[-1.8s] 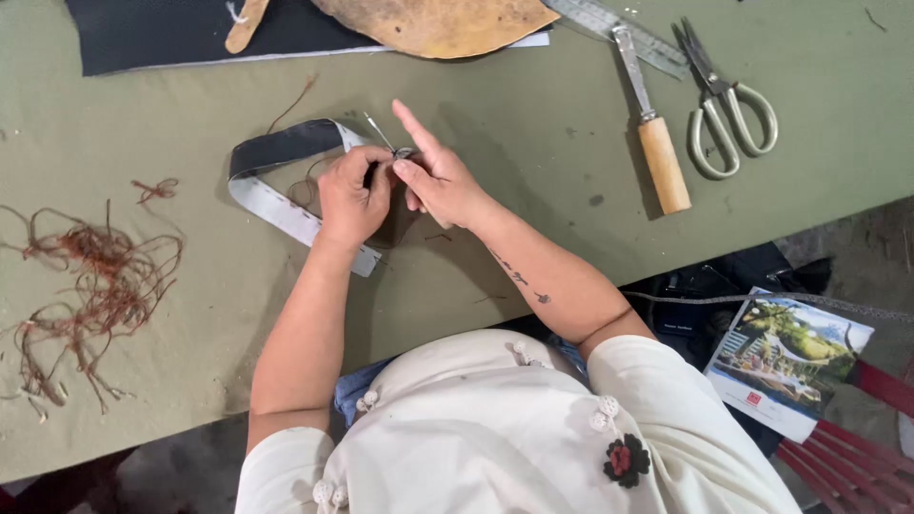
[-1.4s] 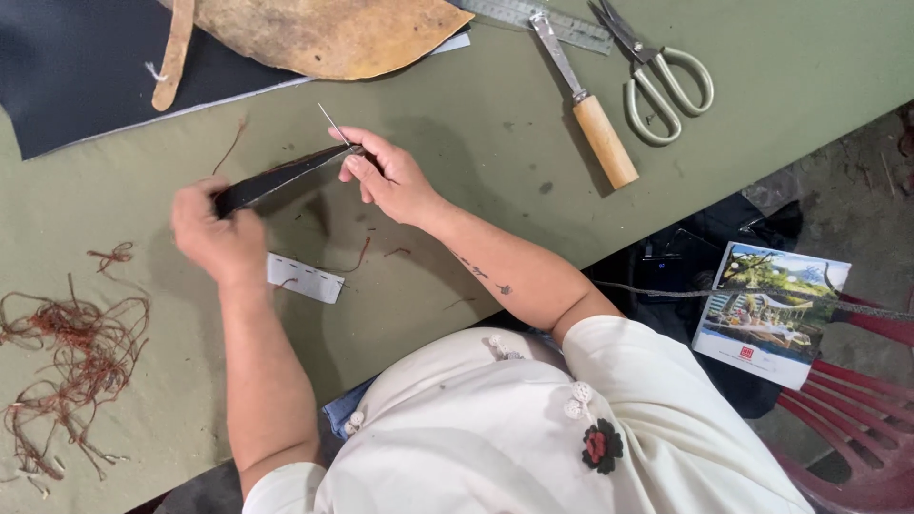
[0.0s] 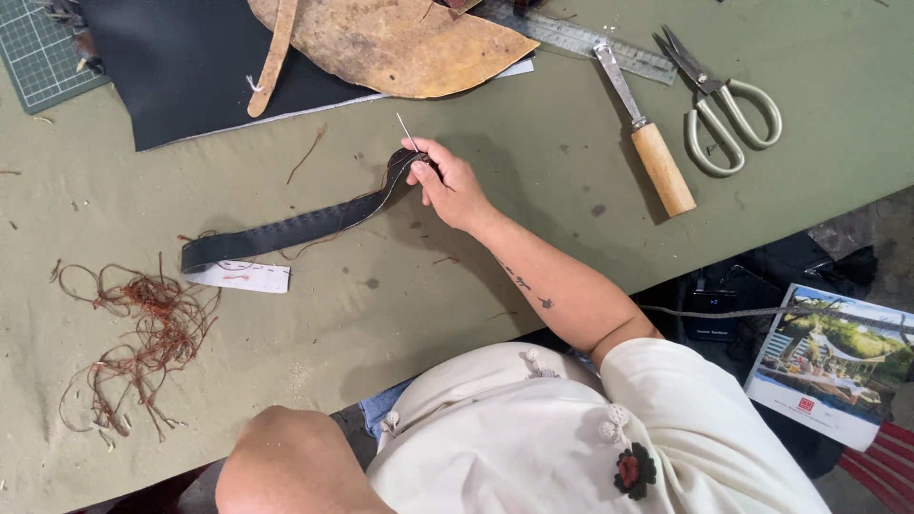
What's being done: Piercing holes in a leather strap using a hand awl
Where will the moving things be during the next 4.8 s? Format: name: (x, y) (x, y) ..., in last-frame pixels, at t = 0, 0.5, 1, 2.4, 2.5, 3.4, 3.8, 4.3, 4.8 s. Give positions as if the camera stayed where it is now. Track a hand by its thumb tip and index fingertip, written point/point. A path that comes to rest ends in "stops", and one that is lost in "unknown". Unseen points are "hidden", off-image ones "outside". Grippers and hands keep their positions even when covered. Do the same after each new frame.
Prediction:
black and white leather strap: (278, 234) (271, 235) (267, 241) (257, 246) stops
wooden-handled awl: (426, 163) (421, 162) (417, 164) (408, 186) (407, 187) (407, 193) (416, 179) (409, 197) (416, 169)
long brown stitching thread: (336, 236) (336, 236) (336, 236) (385, 190) (385, 192) (344, 169) (346, 171) (329, 173) (360, 176)
right hand: (418, 164)/(405, 142) (416, 163)/(404, 142) (416, 165)/(403, 145) (401, 190)/(399, 138) (401, 191)/(393, 146) (400, 194)/(401, 133) (410, 183)/(414, 124) (403, 204)/(393, 141) (406, 173)/(421, 115)

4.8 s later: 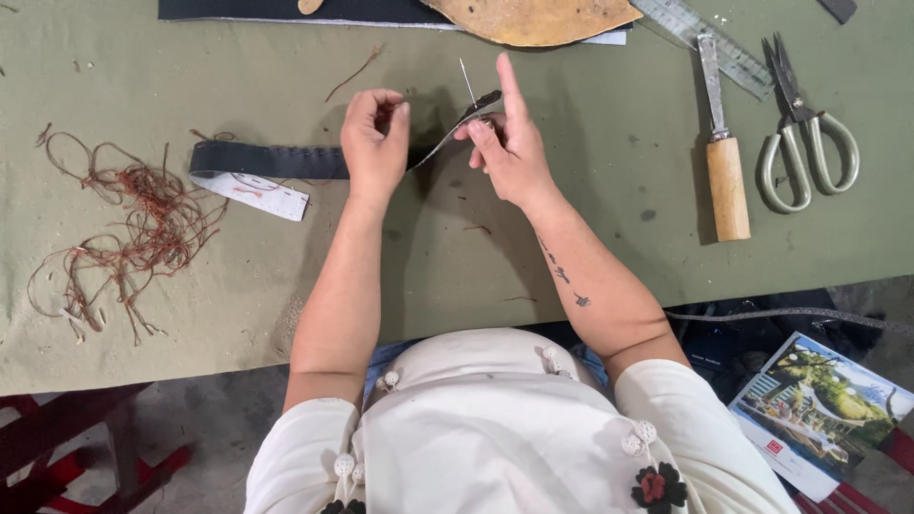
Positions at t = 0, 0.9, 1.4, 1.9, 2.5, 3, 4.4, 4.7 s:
black and white leather strap: (293, 161) (295, 170) (295, 187) (288, 187) (284, 182) (278, 190) (278, 196) (280, 197)
wooden-handled awl: (483, 120) (473, 136) (463, 135) (452, 145) (456, 140) (449, 146) stops
long brown stitching thread: (421, 111) (325, 135) (270, 148) (270, 148) (270, 148) (300, 165) (302, 180) (308, 182)
left hand: (402, 109)/(402, 104) (436, 148)/(443, 129) (435, 138)/(424, 87) (429, 137)/(431, 130) (434, 129)/(438, 132) (406, 106)/(410, 108) (395, 108)/(398, 113) (396, 109)/(399, 118)
right hand: (472, 122)/(504, 60) (471, 137)/(491, 73) (455, 139)/(489, 70) (444, 151)/(471, 82) (448, 146)/(453, 96) (442, 154)/(447, 96) (437, 161)/(437, 120) (444, 164)/(437, 138)

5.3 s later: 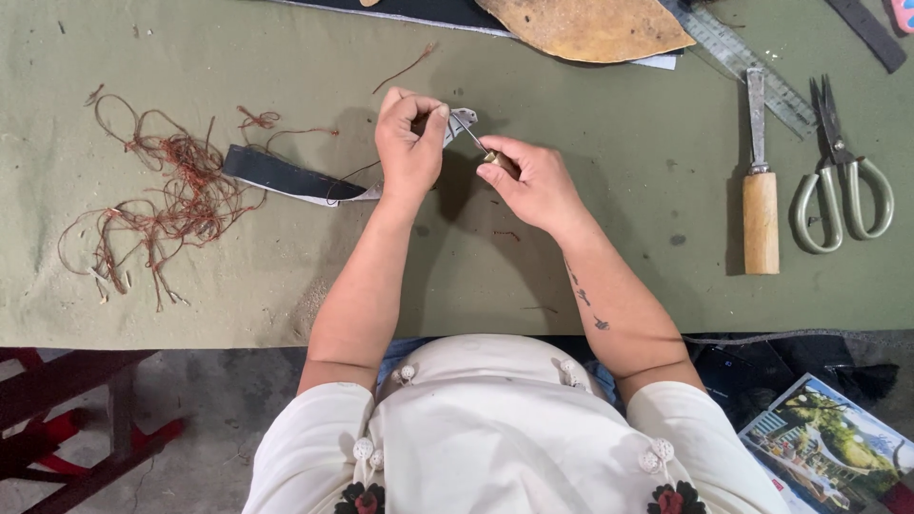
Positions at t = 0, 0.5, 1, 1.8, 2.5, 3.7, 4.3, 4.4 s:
wooden-handled awl: (491, 157) (493, 158) (504, 165) (522, 178) (499, 150) (536, 122) (637, 96) (672, 91)
long brown stitching thread: (348, 173) (350, 174) (345, 171) (346, 172) (348, 171) (512, 113) (533, 81) (533, 74)
left hand: (441, 108)/(444, 116) (440, 110)/(445, 119) (454, 116)/(451, 124) (467, 142)/(462, 150) (460, 110)/(457, 116) (468, 129)/(474, 132) (406, 91)/(409, 91) (383, 83)/(389, 85)
right hand: (485, 168)/(479, 144) (488, 170)/(482, 145) (499, 173)/(487, 156) (521, 186)/(504, 171) (499, 153)/(484, 141) (534, 125)/(540, 80) (647, 83)/(668, 45) (684, 79)/(708, 45)

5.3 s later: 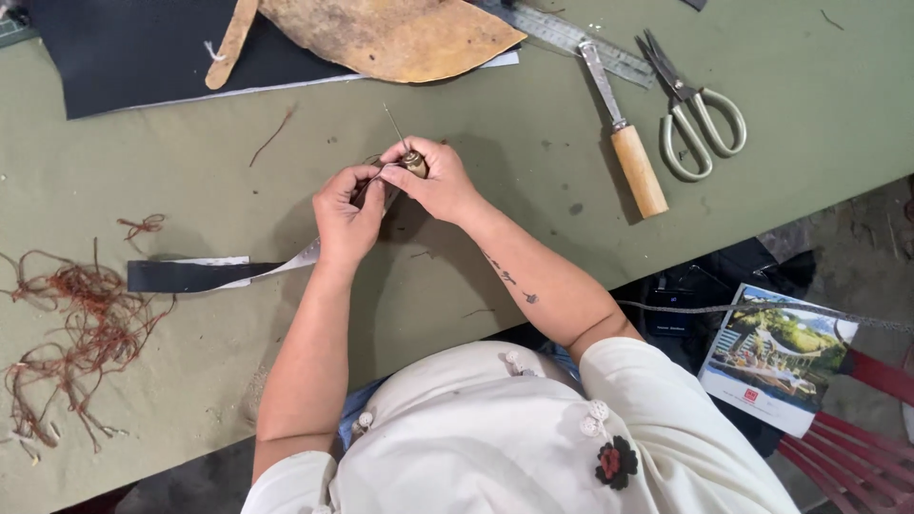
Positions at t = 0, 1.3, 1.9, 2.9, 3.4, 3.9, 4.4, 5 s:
black and white leather strap: (228, 274) (357, 205) (380, 291) (378, 279) (448, 194) (450, 65) (425, 90) (363, 95)
wooden-handled awl: (414, 161) (498, 106) (434, 147) (409, 170) (460, 155) (534, 97) (527, 119) (705, 79)
long brown stitching thread: (368, 161) hidden hidden (379, 133) (334, 118) (372, 127) (408, 135) (408, 135)
left hand: (380, 179)/(383, 173) (373, 205)/(362, 210) (343, 250)/(347, 222) (345, 140)/(324, 149) (278, 121)/(265, 129) (253, 141)/(261, 160) (295, 154)/(265, 138) (214, 156)/(204, 158)
right hand: (384, 172)/(386, 161) (467, 95)/(471, 93) (402, 153)/(406, 122) (374, 192)/(385, 116) (455, 173)/(406, 100) (562, 61)/(536, 30) (492, 128)/(522, 60) (662, 68)/(734, 25)

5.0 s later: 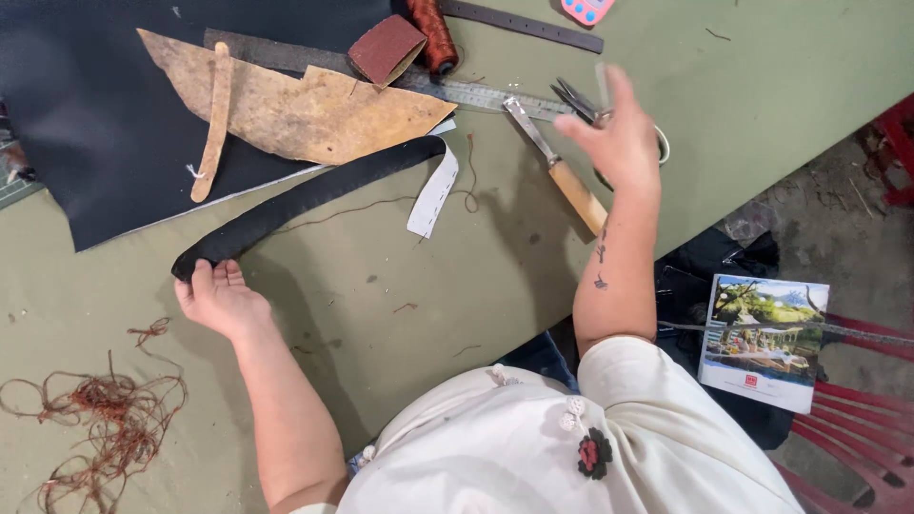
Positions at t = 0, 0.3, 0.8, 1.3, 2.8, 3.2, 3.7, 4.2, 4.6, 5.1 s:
black and white leather strap: (328, 183) (351, 183) (363, 180) (354, 175) (352, 177) (353, 177) (358, 175) (348, 181) (345, 185) (362, 178)
wooden-handled awl: (606, 117) (531, 131) (340, 260) (331, 262) (340, 261) (342, 260) (344, 258) (342, 276) (346, 281) (359, 241)
long brown stitching thread: (374, 203) (374, 203) (374, 203) (374, 203) (374, 203) (374, 203) (373, 210) (359, 217) (340, 231) (169, 283)
left hand: (206, 261)/(197, 265) (278, 249)/(270, 248) (292, 240)/(288, 234) (294, 239)/(292, 239) (292, 239)/(287, 232) (288, 237)/(291, 236) (305, 238)/(308, 238) (270, 241)/(276, 244) (225, 244)/(226, 241) (56, 320)/(36, 316)
right hand: (567, 116)/(617, 71) (553, 107)/(543, 107) (345, 272)/(327, 245) (334, 268)/(314, 248) (345, 259)/(324, 245) (342, 260)/(325, 246) (346, 257)/(326, 240) (346, 280)/(329, 277) (344, 286)/(335, 282) (353, 235)/(339, 232)

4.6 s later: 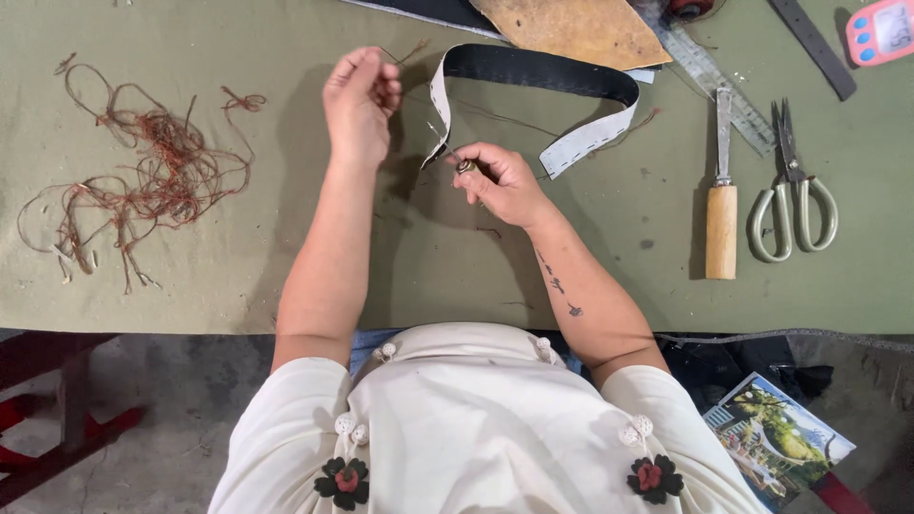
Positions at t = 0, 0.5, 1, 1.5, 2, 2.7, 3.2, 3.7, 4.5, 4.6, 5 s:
black and white leather strap: (531, 69) (555, 71) (551, 67) (541, 65) stops
wooden-handled awl: (464, 167) (505, 136) (491, 133) (483, 140) (477, 145) (477, 147) (474, 152) stops
long brown stitching thread: (493, 114) (293, 56) (295, 65) (293, 63) stops
left hand: (371, 52)/(373, 49) (168, 22)/(149, 4) (482, 111)/(480, 92) (469, 107)/(469, 101) (459, 103)/(461, 112) (457, 107)/(450, 101) (449, 115)/(444, 127) (453, 114)/(446, 124) (461, 119)/(447, 132) (458, 119)/(446, 130) (461, 113)/(453, 106)
right hand: (461, 171)/(452, 162) (505, 127)/(491, 114) (486, 135)/(479, 118) (475, 142)/(468, 129) (465, 147)/(462, 132) (466, 153)/(467, 139) (466, 161)/(461, 146) (465, 163)/(456, 149) (473, 157)/(452, 150) (473, 158)/(453, 148) (474, 153)/(455, 139)

